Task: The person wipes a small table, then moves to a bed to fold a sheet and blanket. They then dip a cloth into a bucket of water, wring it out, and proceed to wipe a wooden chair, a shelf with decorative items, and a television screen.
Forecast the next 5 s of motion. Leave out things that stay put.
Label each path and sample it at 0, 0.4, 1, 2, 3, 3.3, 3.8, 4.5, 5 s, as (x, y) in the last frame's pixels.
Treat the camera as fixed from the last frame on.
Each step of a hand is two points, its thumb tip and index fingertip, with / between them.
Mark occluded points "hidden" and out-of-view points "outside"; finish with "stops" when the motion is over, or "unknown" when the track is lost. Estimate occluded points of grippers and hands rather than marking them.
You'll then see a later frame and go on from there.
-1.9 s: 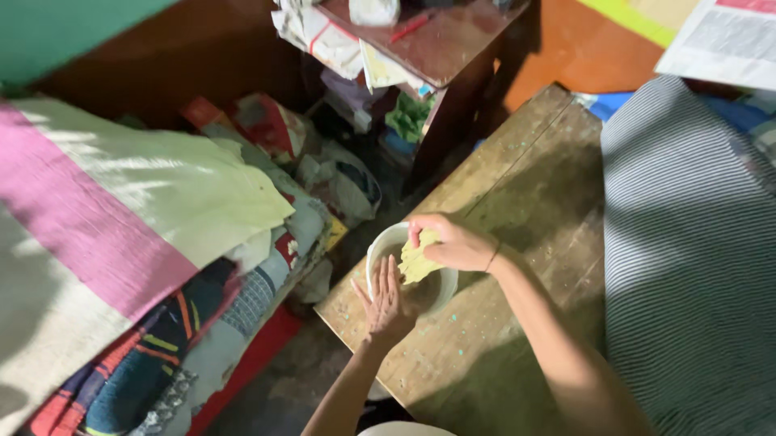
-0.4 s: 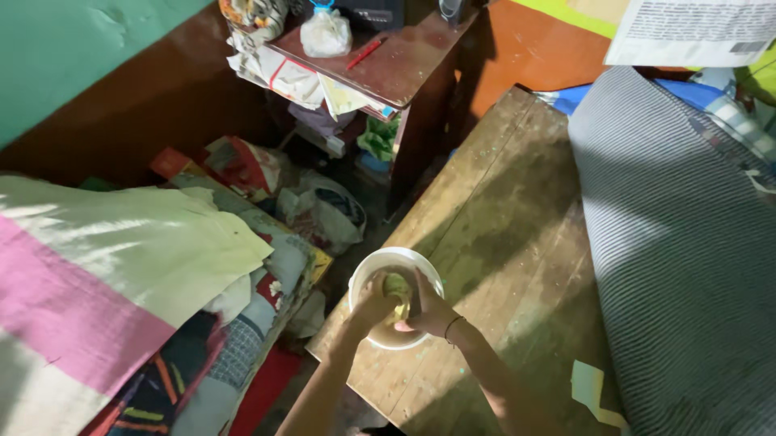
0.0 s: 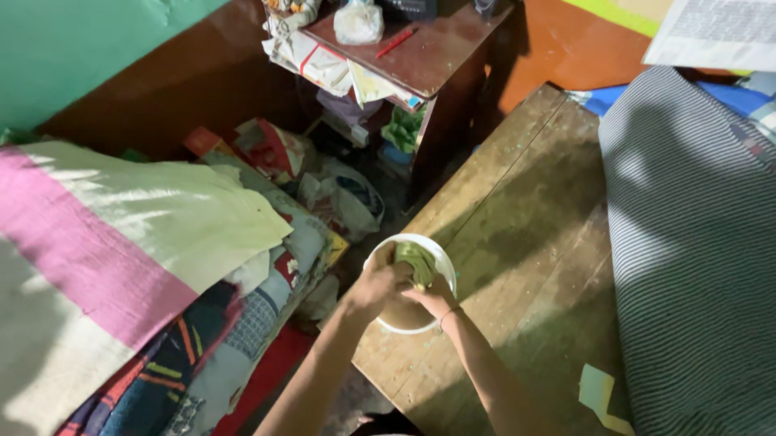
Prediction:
yellow-green cloth: (415, 263) (398, 275) (420, 278) (404, 291) (411, 296) (404, 301) (406, 302) (408, 303) (395, 302)
left hand: (410, 266)/(415, 249) (361, 272)/(378, 273) (406, 266)/(410, 260) (411, 311)/(392, 278) (408, 281)/(421, 291) (413, 296)/(414, 296) (405, 296)/(398, 282) (410, 298)/(412, 307) (413, 316)/(407, 319)
right hand: (402, 291)/(409, 274) (413, 289)/(413, 271) (431, 279)/(419, 266) (411, 283)/(407, 274) (426, 262)/(398, 262) (397, 269)/(393, 264) (382, 269)/(385, 262) (409, 265)/(398, 260) (388, 267)/(385, 273)

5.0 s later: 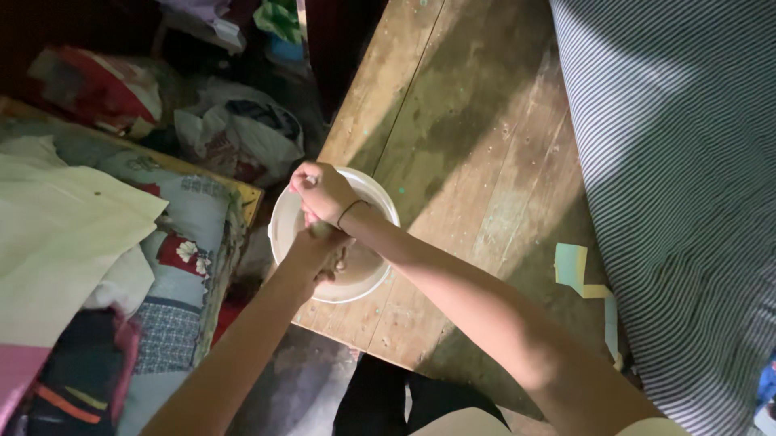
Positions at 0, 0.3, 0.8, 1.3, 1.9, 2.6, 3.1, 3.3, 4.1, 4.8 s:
yellow-green cloth: (321, 226) (321, 222) (321, 213) (344, 294) (319, 263) hidden hidden hidden (297, 193) (236, 205)
left hand: (351, 237)/(346, 242) (343, 222)/(333, 216) (344, 231)/(339, 229) (335, 276)/(349, 281) (364, 280)/(353, 294) (360, 218)/(335, 208) (356, 215)/(323, 206) (356, 213)/(322, 205) (308, 224)/(291, 227) (263, 221)/(262, 231)
right hand: (295, 183)/(294, 192) (312, 180)/(309, 172) (313, 171)/(295, 180) (332, 183)/(287, 173) (271, 224)/(241, 227) (318, 194)/(312, 193) (332, 178)/(324, 178) (336, 184)/(328, 185) (363, 195)/(357, 193) (361, 196)/(356, 195)

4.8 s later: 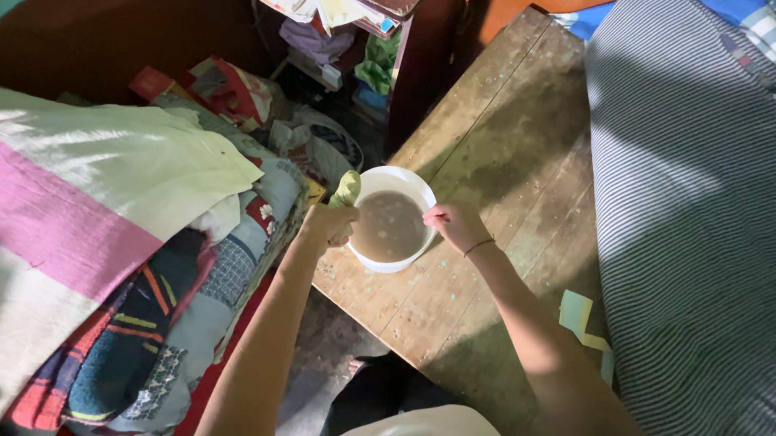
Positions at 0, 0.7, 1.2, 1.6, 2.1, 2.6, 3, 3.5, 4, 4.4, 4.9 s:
yellow-green cloth: (344, 197) (331, 205) (317, 253) outside outside outside hidden hidden hidden hidden outside
left hand: (357, 214)/(351, 222) (347, 212)/(347, 217) (333, 253)/(338, 257) outside outside unknown
right hand: (431, 218)/(427, 218) (433, 216)/(426, 213) (387, 224)/(382, 215) (166, 400)/outside outside unknown

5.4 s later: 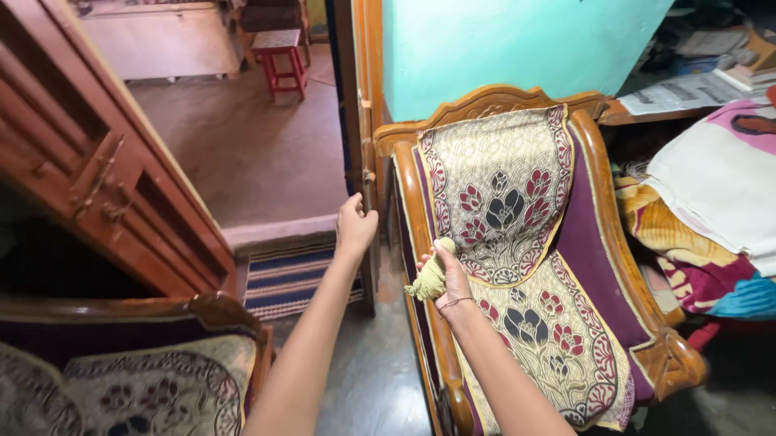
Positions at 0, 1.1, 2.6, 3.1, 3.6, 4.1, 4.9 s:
yellow-green cloth: (432, 272) (399, 222) (469, 256) outside outside outside hidden
brown wooden door panel: (360, 139) (362, 140) (398, 145) (398, 145) hidden hidden hidden
left hand: (371, 214)/(358, 197) (378, 177)/(363, 175) (400, 198)/(386, 195) outside outside outside unknown
right hand: (439, 247)/(435, 252) (418, 197)/(398, 202) (497, 239)/(480, 239) (668, 432)/(643, 410) outside outside unknown

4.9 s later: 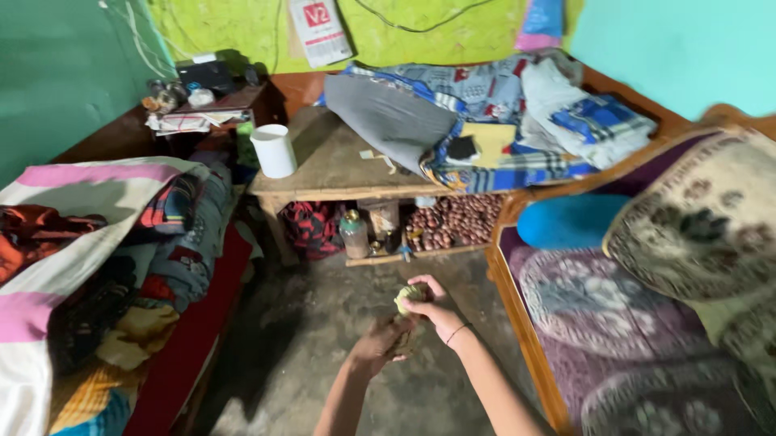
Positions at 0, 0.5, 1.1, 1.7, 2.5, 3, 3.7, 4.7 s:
yellow-green cloth: (410, 303) (373, 245) (333, 176) (310, 157) (311, 166) (307, 166) (310, 181) (299, 183)
left hand: (408, 317)/(412, 320) (368, 233)/(375, 236) (330, 167)/(340, 178) (310, 163)/(315, 164) (294, 162)/(283, 156) (288, 165)/(279, 157) (288, 182)/(281, 172) (282, 179)/(271, 180)
right hand: (406, 300)/(409, 283) (377, 220)/(377, 219) (354, 154)/(347, 165) (307, 148)/(308, 156) (312, 167)/(316, 164) (307, 168)/(311, 165) (313, 184)/(317, 178) (305, 183)/(299, 177)

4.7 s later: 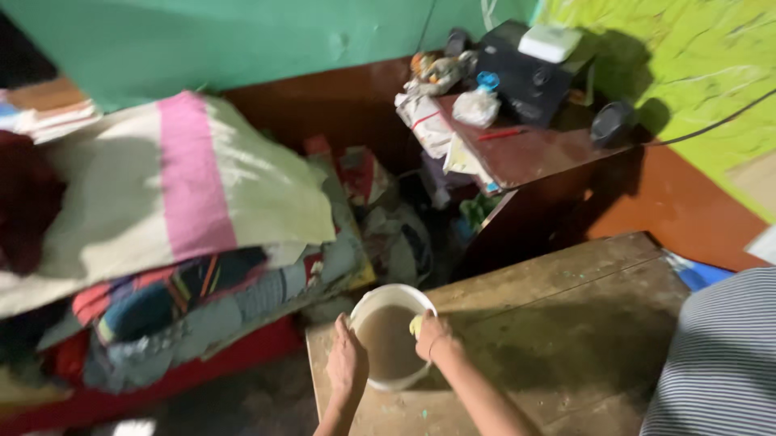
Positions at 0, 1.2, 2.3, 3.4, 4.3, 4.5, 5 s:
yellow-green cloth: (417, 326) (431, 341) (428, 339) hidden outside hidden outside
left hand: (352, 333)/(340, 315) (357, 360)/(341, 338) (364, 345)/(349, 324) unknown

